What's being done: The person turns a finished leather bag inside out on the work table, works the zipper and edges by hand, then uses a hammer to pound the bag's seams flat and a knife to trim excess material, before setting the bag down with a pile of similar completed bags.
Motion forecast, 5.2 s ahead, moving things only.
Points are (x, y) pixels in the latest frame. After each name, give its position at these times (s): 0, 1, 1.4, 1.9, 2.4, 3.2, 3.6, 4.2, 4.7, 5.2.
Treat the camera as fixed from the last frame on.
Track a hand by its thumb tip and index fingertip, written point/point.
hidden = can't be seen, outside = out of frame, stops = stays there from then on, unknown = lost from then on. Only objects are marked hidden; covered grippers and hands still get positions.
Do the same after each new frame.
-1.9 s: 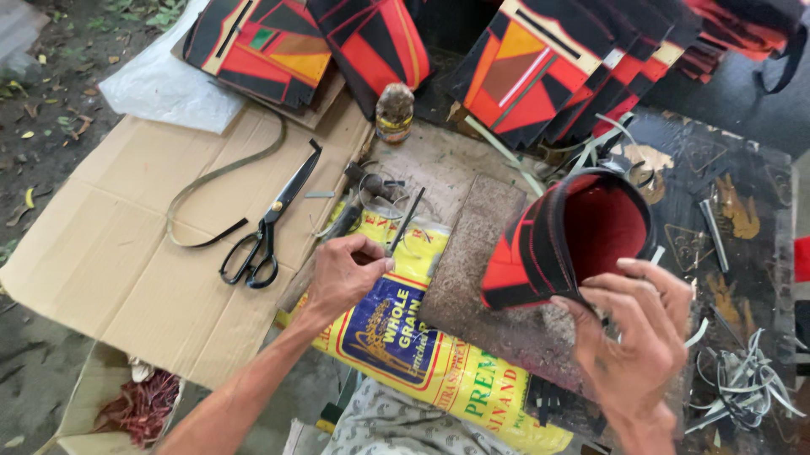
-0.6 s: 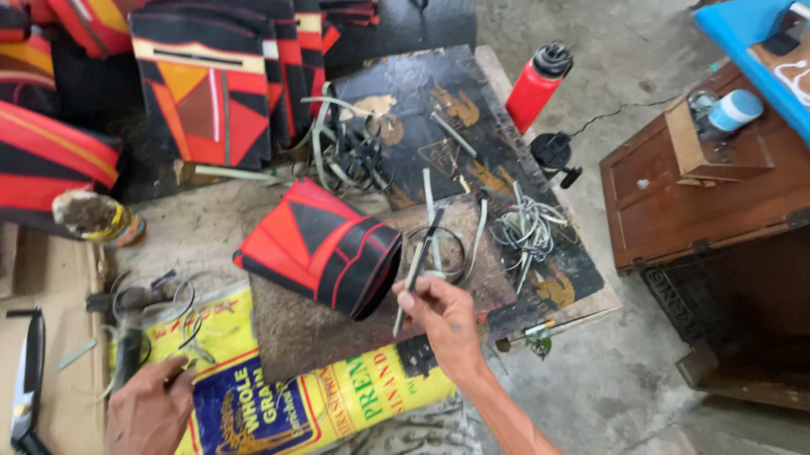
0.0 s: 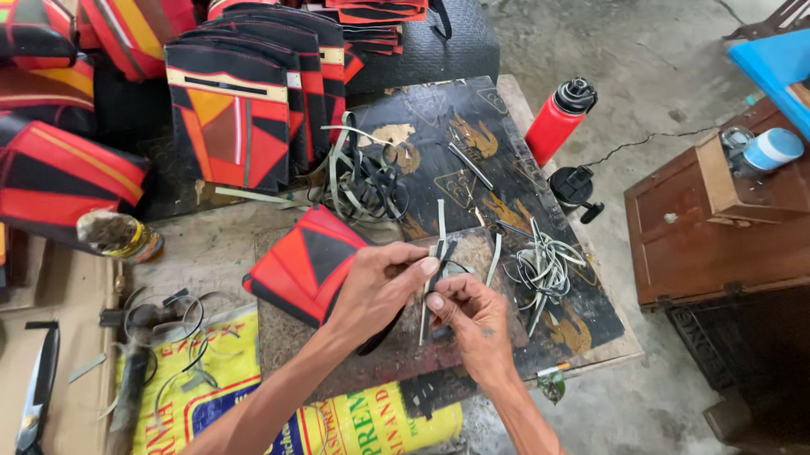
short grey and black strip: (427, 297) (447, 149) (447, 149) (455, 159) (453, 162) stops
short grey and black strip: hidden hidden hidden hidden (495, 152) (475, 124) (469, 111) (471, 162) (473, 226) (332, 274)
short grey and black strip: (471, 166) (471, 141) (477, 154) (480, 154) (471, 152) (478, 160) stops
left hand: (430, 263)/(435, 256) (450, 112)/(446, 113) (447, 112)/(438, 118) (450, 121)/(446, 127) (441, 122)/(442, 121) (479, 109)/(478, 117) (468, 100)/(464, 111) (446, 115)/(439, 130) (466, 201)/(469, 204) (331, 285)/(337, 284)
right hand: (431, 296)/(434, 292) (492, 146)/(493, 140) (497, 163)/(499, 161) (498, 169)/(498, 168) (491, 157)/(503, 158) (478, 142)/(472, 144) (510, 135)/(507, 135) (526, 212)/(530, 213) (490, 161)/(481, 133) (415, 276)/(418, 233)

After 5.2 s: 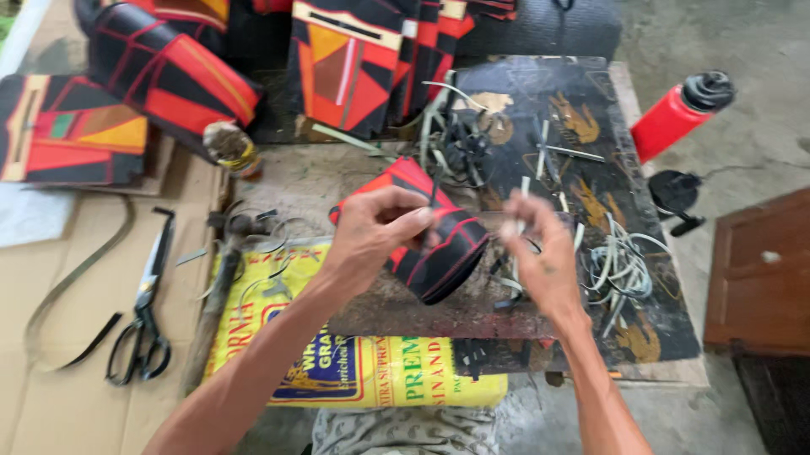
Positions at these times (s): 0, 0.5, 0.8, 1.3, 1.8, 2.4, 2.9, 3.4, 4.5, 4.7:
red and black patchwork leather bag: (415, 230) (415, 230) (415, 230) (413, 217) (413, 240) (421, 278) (434, 260) (431, 296) (369, 276) (359, 279)
short grey and black strip: (432, 209) (397, 230) (396, 243) (345, 224) (295, 254) (310, 306) (321, 208) (321, 114) (330, 200) (332, 214)
left hand: (429, 218)/(434, 219) (398, 234)/(392, 224) (403, 238)/(394, 224) (346, 215)/(346, 212) (301, 254)/(295, 248) (297, 328)/(289, 321) (315, 226)/(314, 217) (319, 124)/(324, 117) (389, 243)/(394, 255) (314, 249)/(326, 261)
right hand: (504, 232)/(515, 192) (438, 214)/(431, 202) (407, 212)/(404, 207) (448, 225)/(441, 184) (401, 214)/(392, 183) (376, 255)/(370, 226) (399, 202)/(382, 168) (442, 176)/(442, 145) (346, 163)/(327, 119) (336, 163)/(322, 98)

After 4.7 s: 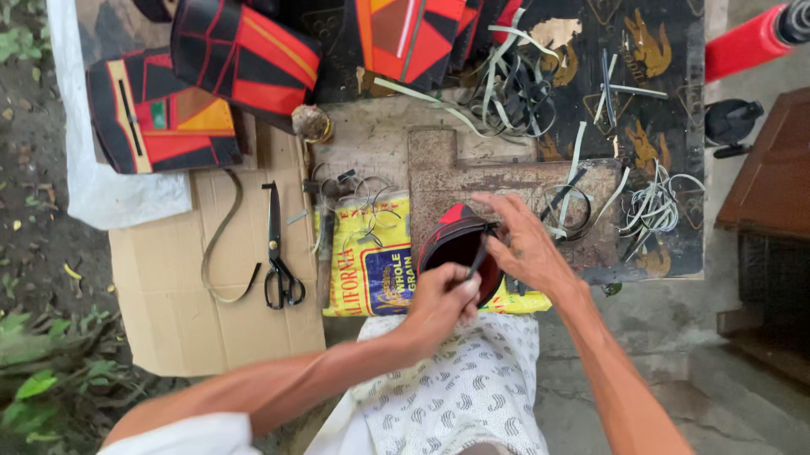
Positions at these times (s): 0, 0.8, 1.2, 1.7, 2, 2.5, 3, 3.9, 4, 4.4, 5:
red and black patchwork leather bag: (461, 250) (442, 249) (437, 253) (442, 252) (446, 254) (450, 259) (466, 270) (423, 269) (423, 264) (430, 261) (440, 278)
short grey and black strip: (477, 259) (441, 257) hidden hidden hidden hidden (472, 275) (451, 230) (445, 222) (438, 211) (470, 217)
left hand: (474, 287)/(477, 288) (442, 264)/(451, 263) (458, 244)/(464, 258) (474, 221)/(479, 232) (475, 221)/(479, 231) (474, 228)/(475, 234) (462, 279)/(469, 280) (441, 230)/(455, 221) (438, 226)/(452, 216) (430, 208)/(434, 197) (469, 224)/(465, 210)
right hand: (490, 245)/(477, 199) (465, 243)/(451, 215) (465, 243)/(458, 211) (473, 239)/(466, 210) (480, 243)/(477, 216) (487, 249)/(484, 226) (491, 252)/(482, 231) (433, 263)/(460, 202) (433, 267)/(462, 205) (448, 260)/(469, 216) (455, 259)/(458, 252)

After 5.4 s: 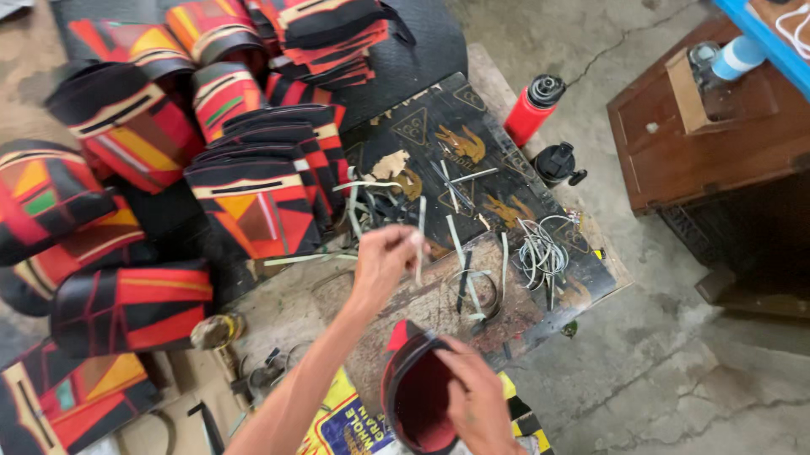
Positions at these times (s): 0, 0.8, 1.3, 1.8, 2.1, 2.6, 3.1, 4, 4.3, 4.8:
red and black patchwork leather bag: (421, 389) (428, 316) (422, 314) (422, 314) (422, 314) (422, 314) (422, 314) (415, 336) (412, 378) (420, 372)
short grey and black strip: (420, 240) (431, 156) stops
short grey and black strip: hidden (459, 172) (464, 180) (469, 187) (472, 178) (485, 170) (488, 240) (395, 333) (336, 358) (399, 386)
left hand: (416, 237)/(422, 245) (431, 157)/(432, 161) (455, 158)/(453, 165) (465, 160)/(468, 170) (468, 161)/(473, 170) (460, 151)/(463, 161) (469, 182)/(468, 188) (392, 330)/(397, 329) (333, 381)/(332, 384) (382, 409)/(388, 407)
right hand: (458, 380)/(441, 352) (487, 309)/(478, 296) (502, 238)/(499, 232) (471, 172)/(469, 151) (474, 165)/(476, 153) (496, 163)/(500, 156) (509, 218)/(510, 212) (455, 334)/(449, 318) (407, 355)/(405, 342) (417, 391)/(415, 345)

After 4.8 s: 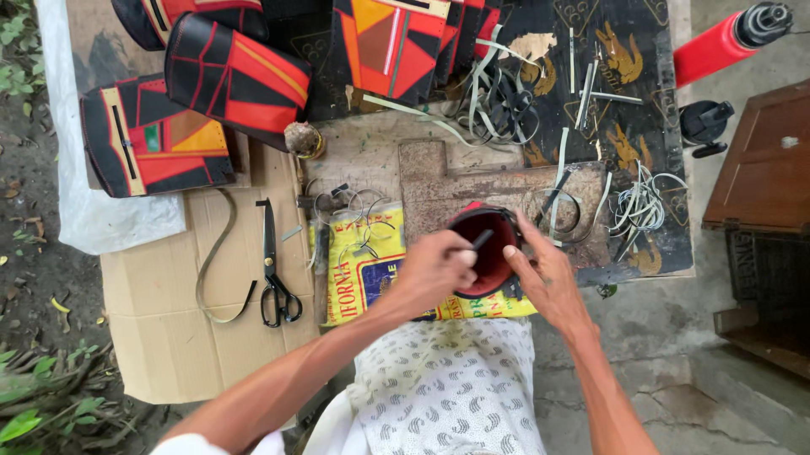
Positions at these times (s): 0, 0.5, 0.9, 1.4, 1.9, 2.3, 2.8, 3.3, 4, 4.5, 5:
red and black patchwork leather bag: (483, 249) (474, 249) (454, 240) (445, 233) stops
left hand: (465, 253)/(467, 255) (496, 226)/(491, 234) (480, 213)/(477, 221) (482, 215)/(480, 225) (477, 210)/(475, 220) (479, 209)/(476, 220) (479, 209)/(478, 220) (477, 208)/(476, 218) (485, 210)/(484, 221) (487, 211)/(487, 222) (475, 209)/(476, 220)
right hand: (509, 249)/(520, 211) (513, 239)/(512, 212) (488, 221)/(485, 201) (468, 203)/(464, 184) (474, 201)/(468, 185) (477, 201)/(469, 186) (478, 199)/(470, 185) (477, 200)/(471, 184) (483, 196)/(477, 180) (487, 194)/(480, 179) (483, 196)/(474, 183)

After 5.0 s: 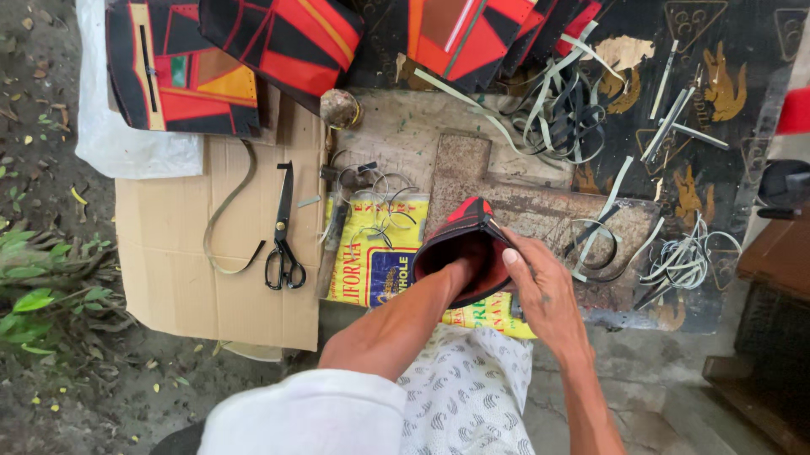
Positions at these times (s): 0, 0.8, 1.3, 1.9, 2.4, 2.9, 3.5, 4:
red and black patchwork leather bag: (464, 253) (468, 244) (468, 241) (474, 250) (467, 253) (492, 260) (501, 240) (508, 238)
left hand: (498, 236)/(495, 245) (495, 237)/(493, 248) (497, 225)/(494, 236) (504, 239)/(497, 251) (425, 266)/(429, 233) (511, 229)/(530, 210) (503, 252)/(504, 244) (501, 224)/(500, 216)
right hand: (509, 252)/(504, 229) (515, 251)/(509, 227) (515, 249)/(511, 227) (519, 251)/(513, 226) (508, 260)/(512, 230) (515, 280)/(527, 242) (522, 271)/(527, 244) (529, 272)/(536, 242)

